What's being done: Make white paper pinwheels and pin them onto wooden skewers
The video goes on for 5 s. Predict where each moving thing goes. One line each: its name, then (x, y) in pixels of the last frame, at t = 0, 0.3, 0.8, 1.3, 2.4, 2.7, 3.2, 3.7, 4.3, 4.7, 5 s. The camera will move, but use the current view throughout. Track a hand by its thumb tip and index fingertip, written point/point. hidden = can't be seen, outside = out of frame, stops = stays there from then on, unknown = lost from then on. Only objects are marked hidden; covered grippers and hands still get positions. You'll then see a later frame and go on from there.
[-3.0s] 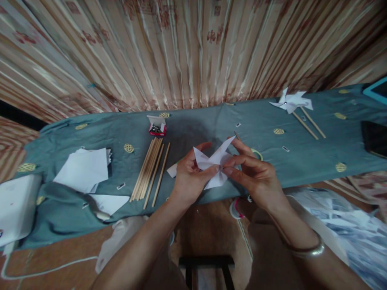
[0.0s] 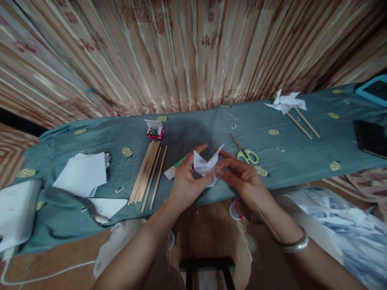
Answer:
left hand: (217, 173)/(207, 148) (217, 170)/(206, 148) (218, 173)/(207, 151) (219, 176)/(210, 157) (219, 174)/(212, 170) (217, 172)/(211, 170) (217, 172)/(211, 170) (218, 172)/(211, 170) (218, 172)/(211, 167) (215, 170)/(209, 164) (215, 170)/(209, 164)
right hand: (215, 171)/(216, 171) (215, 170)/(215, 172) (216, 174)/(215, 158) (218, 174)/(217, 172) (215, 176)/(216, 172) (214, 175)/(214, 170) (213, 172)/(211, 170) (214, 173)/(211, 171) (214, 170)/(212, 169) (213, 170)/(211, 168) (212, 170)/(207, 165)

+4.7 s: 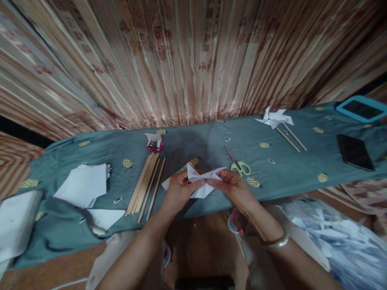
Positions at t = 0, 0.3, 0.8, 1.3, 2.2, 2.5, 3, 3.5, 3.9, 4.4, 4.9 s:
white paper pinwheel: (204, 179) (204, 180) (204, 179) (203, 181) (215, 181) (220, 185) (221, 186) (220, 189) (221, 189) (220, 189) (215, 198)
left hand: (209, 182)/(204, 176) (209, 182)/(204, 176) (208, 182)/(204, 175) (205, 182)/(204, 175) (171, 163)/(169, 156) (174, 171)/(173, 163) (179, 177)/(181, 168) (165, 167)/(167, 165) (155, 169)/(157, 170) (154, 170)/(157, 171) (165, 169)/(163, 168)
right hand: (207, 182)/(205, 180) (205, 182)/(202, 177) (206, 182)/(201, 177) (204, 182)/(203, 183) (218, 182)/(216, 180) (222, 186)/(220, 185) (224, 188)/(221, 187) (223, 190)/(221, 192) (224, 190)/(223, 192) (223, 190)/(222, 192) (218, 197)/(216, 197)

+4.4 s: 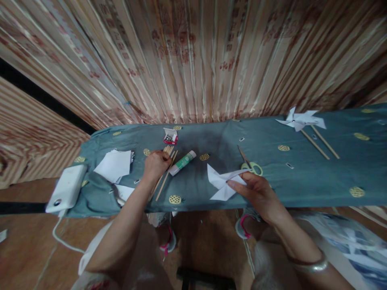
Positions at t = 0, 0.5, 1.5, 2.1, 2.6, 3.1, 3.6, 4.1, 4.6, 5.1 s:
white paper pinwheel: (224, 181) (218, 188) (211, 192) (213, 191) (215, 182) (206, 188) (201, 186) (201, 194) (207, 195) (208, 194)
wooden skewer: (162, 176) (163, 173) (192, 201) (193, 200) (195, 205) (191, 226) (189, 232) (186, 244) (192, 239) (194, 237)
left hand: (168, 160)/(170, 161) (177, 157)/(175, 157) (214, 187)/(213, 186) (217, 188)/(211, 192) (213, 191)/(211, 194) (209, 198)/(207, 201) (201, 209)/(202, 218) (199, 215)/(206, 219) (204, 217)/(212, 215) (204, 215)/(212, 217)
right hand: (227, 182)/(227, 185) (221, 187)/(220, 188) (225, 190)/(216, 184) (227, 190)/(219, 186) (218, 180)/(217, 181) (205, 188)/(205, 185) (199, 188)/(201, 185) (200, 195)/(203, 191) (211, 193)/(212, 194) (212, 192)/(212, 192)

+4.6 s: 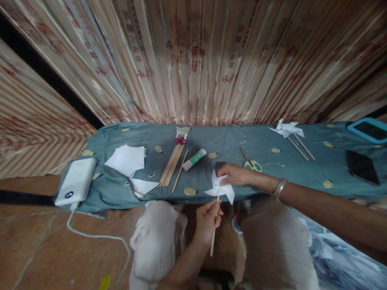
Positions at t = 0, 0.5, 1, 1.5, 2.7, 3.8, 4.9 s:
white paper pinwheel: (220, 186) (220, 186) (220, 184) (220, 185) (219, 185) (219, 177) (222, 139)
wooden skewer: (215, 219) (217, 219) (218, 218) (217, 217) (219, 216) (220, 213) (222, 167)
left hand: (223, 202)/(224, 204) (223, 200)/(224, 205) (222, 199)/(225, 210) (221, 199)/(225, 213) (221, 197)/(226, 215) (223, 194)/(226, 204) (225, 160)/(223, 161)
right hand: (222, 185)/(222, 186) (222, 185)/(222, 185) (222, 185)/(223, 184) (221, 185)/(224, 185) (221, 186)/(224, 185) (228, 155)/(225, 157) (218, 175)/(221, 184)

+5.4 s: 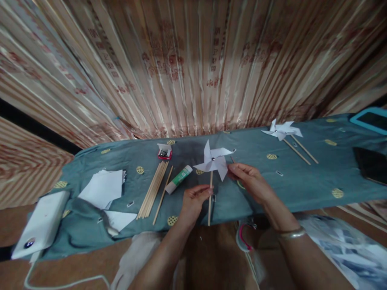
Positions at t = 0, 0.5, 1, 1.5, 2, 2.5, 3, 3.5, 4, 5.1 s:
right hand: (230, 167)/(227, 171) (222, 170)/(221, 171) (223, 172)/(225, 178) (231, 161)/(231, 163) (228, 163)/(229, 168) (224, 167)/(227, 173) (218, 171)/(221, 177) (212, 174)/(216, 180) (218, 171)/(221, 181) (224, 168)/(226, 173)

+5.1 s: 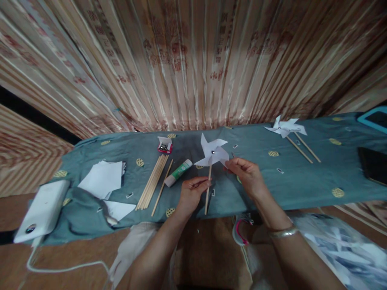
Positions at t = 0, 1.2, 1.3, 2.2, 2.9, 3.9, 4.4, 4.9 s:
right hand: (224, 163)/(226, 168) (224, 163)/(225, 174) (234, 157)/(234, 166) (224, 159)/(225, 153) (223, 159)/(224, 154) (224, 160)/(225, 165) (219, 165)/(221, 169) (215, 167)/(217, 171)

